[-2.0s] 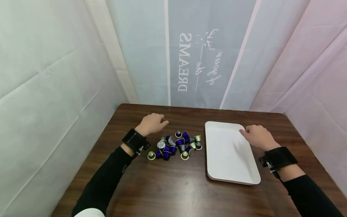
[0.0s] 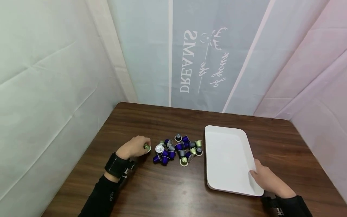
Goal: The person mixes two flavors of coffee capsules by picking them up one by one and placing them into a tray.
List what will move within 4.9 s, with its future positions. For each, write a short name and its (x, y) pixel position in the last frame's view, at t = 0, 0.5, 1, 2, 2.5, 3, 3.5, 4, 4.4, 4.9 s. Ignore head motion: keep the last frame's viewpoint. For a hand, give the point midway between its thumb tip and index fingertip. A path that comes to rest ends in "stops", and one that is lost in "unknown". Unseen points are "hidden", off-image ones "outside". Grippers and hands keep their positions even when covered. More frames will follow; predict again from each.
green coffee capsule: (147, 148) (167, 137) (197, 141) (220, 163) (222, 166) stops
gray coffee capsule: (178, 137) (178, 137) (178, 137) (178, 137) hidden hidden hidden (179, 136) (182, 128) (200, 129)
left hand: (151, 150) (171, 140) (201, 142) (224, 164) (208, 144) (185, 137) (183, 139) (181, 136) (186, 129) (204, 132)

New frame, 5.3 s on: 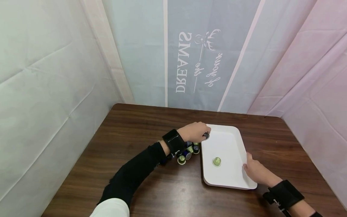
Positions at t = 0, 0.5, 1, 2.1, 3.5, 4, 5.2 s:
gray coffee capsule: (206, 135) (216, 147) (213, 153) stops
blue coffee capsule: (182, 138) (182, 138) (182, 138) hidden hidden (194, 135) (220, 171)
left hand: (210, 138) (219, 149) (219, 155) (192, 138) (179, 131) (198, 135) (222, 165)

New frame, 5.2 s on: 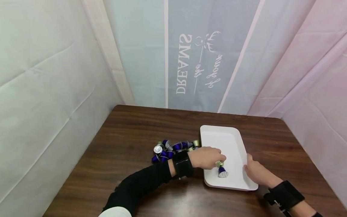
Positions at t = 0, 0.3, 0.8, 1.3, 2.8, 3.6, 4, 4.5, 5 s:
green coffee capsule: (160, 143) (160, 143) (160, 143) (160, 143) (188, 142) (222, 160) (225, 168) (235, 173) (235, 173)
left hand: (222, 166) (205, 151) (173, 146) (164, 148) (193, 143) (224, 165) (225, 172) (224, 170) (194, 143)

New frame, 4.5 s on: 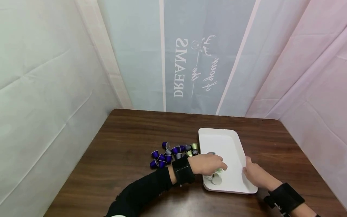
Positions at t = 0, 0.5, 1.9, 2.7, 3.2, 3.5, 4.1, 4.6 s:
blue coffee capsule: (165, 145) hidden (174, 143) (206, 153) (216, 164) (221, 169) (220, 173) (220, 173)
left hand: (222, 173) (192, 146) (179, 142) (210, 156) (222, 166) (227, 169) (224, 165) (186, 151)

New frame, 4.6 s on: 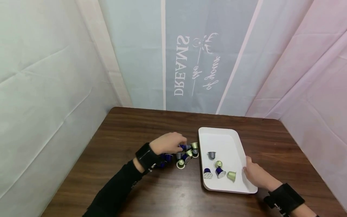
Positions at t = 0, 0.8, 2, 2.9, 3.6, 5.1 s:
blue coffee capsule: (155, 153) (156, 152) (172, 141) (202, 147) (217, 156) (208, 164)
left hand: (186, 150) (161, 154) (176, 143) (206, 150) (221, 158) (171, 157)

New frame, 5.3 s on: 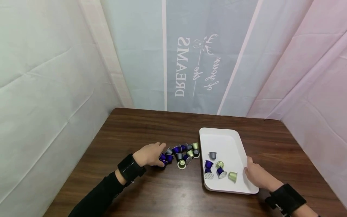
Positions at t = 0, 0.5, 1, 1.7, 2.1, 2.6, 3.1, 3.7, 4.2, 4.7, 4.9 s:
blue coffee capsule: (156, 163) (157, 160) (156, 155) (190, 152) (212, 160) (221, 164) (213, 166) stops
left hand: (167, 159) (161, 161) (160, 156) (193, 159) (215, 167) (224, 165) (223, 159) (179, 147) (172, 153) (171, 152) (171, 150)

